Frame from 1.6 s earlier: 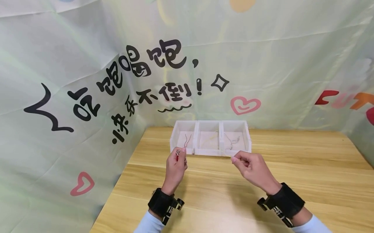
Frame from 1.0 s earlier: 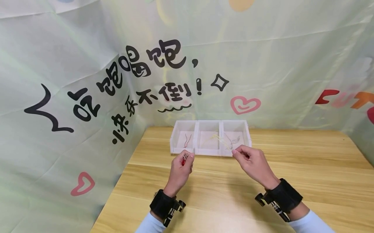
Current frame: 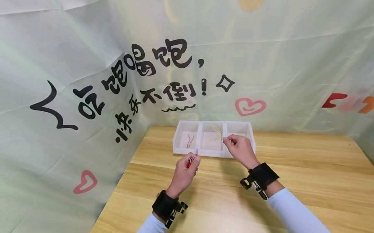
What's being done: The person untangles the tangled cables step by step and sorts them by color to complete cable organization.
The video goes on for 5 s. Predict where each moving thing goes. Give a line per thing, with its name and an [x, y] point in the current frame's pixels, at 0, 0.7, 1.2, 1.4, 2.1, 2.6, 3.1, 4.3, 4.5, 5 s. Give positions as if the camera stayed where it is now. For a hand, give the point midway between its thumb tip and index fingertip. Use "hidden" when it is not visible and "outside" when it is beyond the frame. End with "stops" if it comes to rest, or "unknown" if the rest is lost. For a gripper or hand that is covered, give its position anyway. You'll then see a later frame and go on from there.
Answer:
thin yellow wire: [216, 133] [213, 130] [207, 136] [212, 138] stops
thin grayish-white wire: hidden hidden hidden [208, 181] [212, 182] [214, 181] [216, 180] [206, 167] [207, 165] [214, 158]
left hand: [202, 163] [202, 165] [202, 164] [202, 165] [205, 164] [207, 163] [209, 162] [210, 158] stops
right hand: [227, 142] [222, 137] [215, 130] [216, 132] [217, 137] [214, 143] [215, 151] [206, 169] [207, 170] [216, 159]

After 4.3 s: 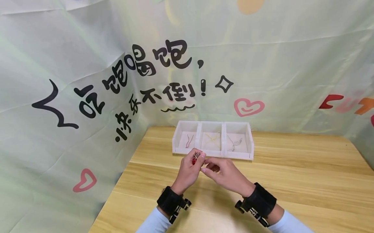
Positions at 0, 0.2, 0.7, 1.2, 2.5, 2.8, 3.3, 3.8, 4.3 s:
thin grayish-white wire: [205, 166] [206, 164] [213, 158] [221, 154] [236, 143] [237, 142] [238, 139] [236, 144] [236, 144]
right hand: [204, 168] [206, 169] [215, 158] [224, 155] [241, 144] [243, 140] [245, 136] [246, 132] [242, 134]

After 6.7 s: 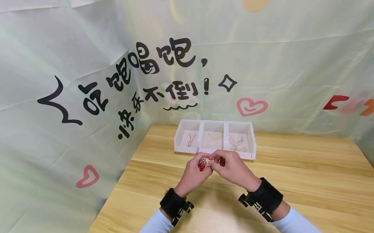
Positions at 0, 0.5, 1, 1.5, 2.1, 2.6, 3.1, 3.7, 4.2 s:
thin yellow wire: [208, 162] [210, 161] [220, 158] [220, 158] [218, 157] [217, 153] [215, 144] [214, 140] [211, 138]
right hand: [213, 163] [217, 161] [229, 157] [224, 161] [227, 161] [229, 154] [226, 148] [224, 142] [221, 138]

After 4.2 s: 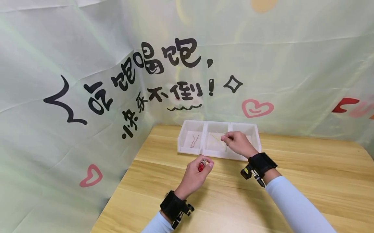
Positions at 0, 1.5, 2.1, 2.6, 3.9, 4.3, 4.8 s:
bundle of tangled colored wires: [202, 166] [204, 167] [206, 166] [207, 164] [209, 164] stops
thin red wire: hidden hidden hidden hidden [213, 162] [219, 158] [223, 160]
right hand: [226, 140] [226, 140] [222, 148] [219, 152] [218, 164] [227, 156] [223, 157]

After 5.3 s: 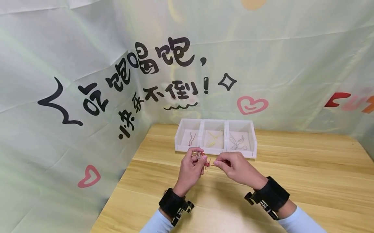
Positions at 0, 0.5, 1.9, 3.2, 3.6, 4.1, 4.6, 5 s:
bundle of tangled colored wires: [200, 159] [193, 157] [207, 161] hidden [195, 160] [191, 161] stops
thin red wire: [212, 164] [214, 161] [220, 174] [230, 187] [230, 174] [216, 156] [206, 144] [197, 136]
left hand: [208, 154] [203, 152] [215, 159] unknown
right hand: [218, 167] [227, 164] [221, 172] [235, 188] [235, 175] [218, 156] [208, 145] [200, 137]

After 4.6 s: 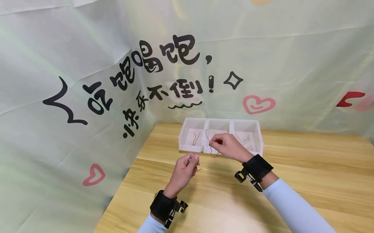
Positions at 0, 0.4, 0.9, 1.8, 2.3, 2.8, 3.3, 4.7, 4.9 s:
bundle of tangled colored wires: [193, 162] [194, 164] [192, 164] [195, 166] [199, 165] [203, 166] [204, 164] [210, 165] [211, 167]
thin red wire: [210, 144] [202, 136] [193, 131] [192, 142] stops
left hand: [202, 162] [202, 163] [201, 163] [203, 162] [204, 161] [208, 160] [209, 156] [220, 165] [222, 167]
right hand: [213, 146] [205, 137] [198, 128] [203, 128] [203, 135] [208, 145] [212, 156] [225, 158] [223, 157]

